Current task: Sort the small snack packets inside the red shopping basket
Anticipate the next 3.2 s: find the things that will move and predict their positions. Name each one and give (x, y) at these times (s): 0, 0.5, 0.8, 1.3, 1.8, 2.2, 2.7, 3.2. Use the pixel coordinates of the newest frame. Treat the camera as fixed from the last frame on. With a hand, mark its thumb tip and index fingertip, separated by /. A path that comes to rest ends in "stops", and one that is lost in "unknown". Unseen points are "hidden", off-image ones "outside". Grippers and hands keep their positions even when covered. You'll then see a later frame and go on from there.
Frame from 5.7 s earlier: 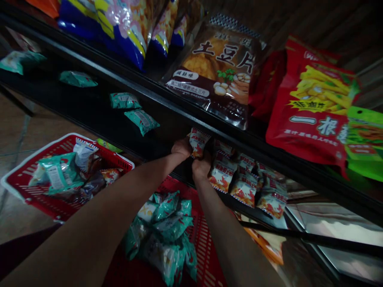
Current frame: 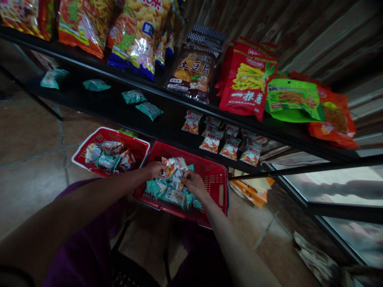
white and orange shrimp snack packet: (172, 167) (168, 163) (168, 162) (167, 161) (177, 164) (180, 163) (180, 167) (170, 169)
crumpled white and orange snack packet: (178, 180) (177, 178) (177, 177) (171, 177) (163, 158) (163, 158) (162, 162) hidden
left hand: (170, 167)/(167, 166) (165, 163)/(162, 162) (163, 163)/(162, 161) (165, 168)/(163, 163) (173, 174)/(172, 170) (174, 165)/(171, 169) (168, 171)/(170, 167) (169, 154)/(167, 154)
right hand: (182, 178)/(184, 179) (183, 175)/(185, 178) (182, 176)/(184, 179) (180, 173)/(180, 174) (192, 160)/(193, 161) (195, 161)/(196, 161) (192, 159)/(193, 160) (178, 156)/(180, 157)

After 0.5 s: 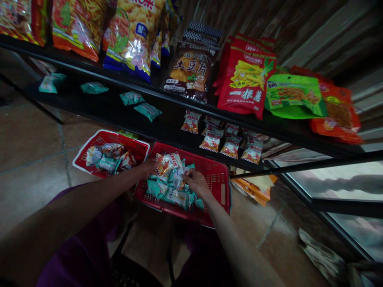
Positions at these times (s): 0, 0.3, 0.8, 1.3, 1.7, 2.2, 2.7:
white and orange shrimp snack packet: (168, 164) (168, 162) (167, 162) (177, 165) (180, 164) (180, 167) (170, 170)
crumpled white and orange snack packet: (177, 179) (177, 178) (171, 178) (162, 159) (162, 159) (162, 163) hidden
left hand: (165, 164)/(162, 163) (163, 164)/(161, 162) (165, 169)/(163, 164) (173, 175)/(172, 171) (174, 166)/(171, 169) (168, 172)/(170, 168) (168, 155)/(166, 155)
right hand: (184, 175)/(185, 178) (183, 177)/(185, 179) (180, 173)/(180, 175) (192, 160)/(193, 161) (195, 161)/(196, 161) (191, 159)/(193, 160) (178, 157)/(180, 158)

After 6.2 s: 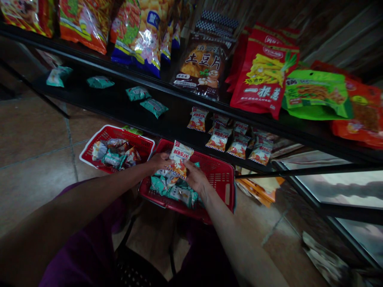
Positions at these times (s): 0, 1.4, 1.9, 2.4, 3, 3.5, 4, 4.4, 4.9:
white and orange shrimp snack packet: (179, 159) (174, 170) (183, 166) (183, 167) (182, 158) (183, 159) (177, 159) (180, 159) (183, 157)
crumpled white and orange snack packet: hidden (150, 168) (173, 179) stops
left hand: (177, 162)/(174, 161) (154, 176)/(155, 175) (180, 171)/(179, 167) (180, 152)/(177, 154) (170, 146)/(169, 147) (168, 149)/(167, 150) (165, 149)/(164, 148) (168, 150)/(165, 146) (176, 145)/(176, 149)
right hand: (183, 160)/(183, 160) (175, 171)/(177, 171) (184, 169)/(186, 166) (186, 171)/(188, 166) (179, 174)/(186, 176) (180, 173)/(185, 174) (189, 169)/(192, 167) (192, 170)/(195, 168) (190, 173)/(190, 166)

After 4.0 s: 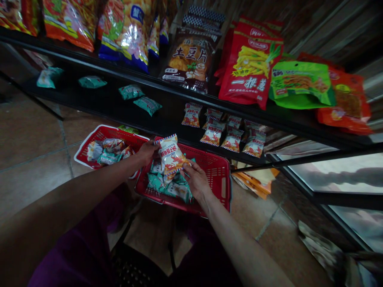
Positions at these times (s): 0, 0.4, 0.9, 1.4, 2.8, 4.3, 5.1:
left hand: (160, 146)/(159, 145) (162, 146)/(159, 142) (170, 140)/(170, 145) (163, 140)/(162, 142) (163, 141)/(163, 144) stops
right hand: (183, 163)/(186, 161) (186, 165)/(189, 163) (185, 167)/(184, 161) (180, 172)/(178, 164) (174, 171)/(179, 174) (183, 166)/(188, 169) (187, 164)/(191, 168)

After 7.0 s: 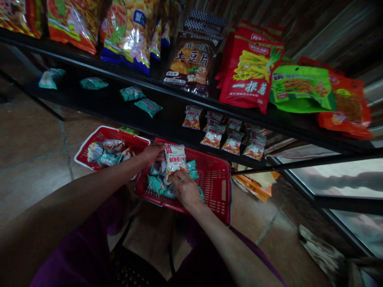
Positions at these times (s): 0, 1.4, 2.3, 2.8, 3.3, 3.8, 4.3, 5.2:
white and orange shrimp snack packet: (175, 161) (175, 161) (173, 156) (174, 156) (173, 156) (174, 167) (177, 167) (181, 147)
left hand: (168, 145)/(167, 147) (167, 145)/(165, 145) (162, 142)/(162, 142) (162, 141)/(162, 141) (161, 141)/(161, 141) (169, 148)/(167, 150) (174, 148)/(173, 153) (176, 157)/(173, 152)
right hand: (173, 180)/(168, 181) (173, 179)/(170, 181) (180, 171)/(179, 165) (183, 168)/(184, 167) (181, 171)/(182, 168) (189, 159)/(189, 160) (192, 155)/(195, 158) (191, 154)/(193, 156)

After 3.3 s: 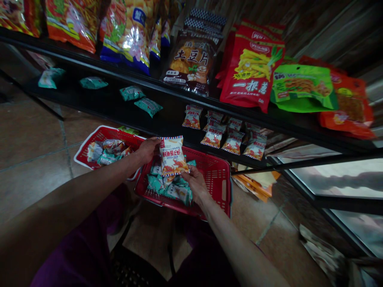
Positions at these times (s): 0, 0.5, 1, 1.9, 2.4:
white and orange shrimp snack packet: (173, 155) (174, 167) (177, 167) (181, 147) (184, 145)
left hand: (161, 141)/(161, 141) (169, 148)/(167, 150) (174, 147)/(173, 152) (176, 157)/(173, 152) (175, 161)/(179, 152)
right hand: (181, 171)/(182, 168) (189, 159)/(189, 160) (192, 155)/(195, 158) (191, 154)/(193, 156) (187, 157)/(190, 157)

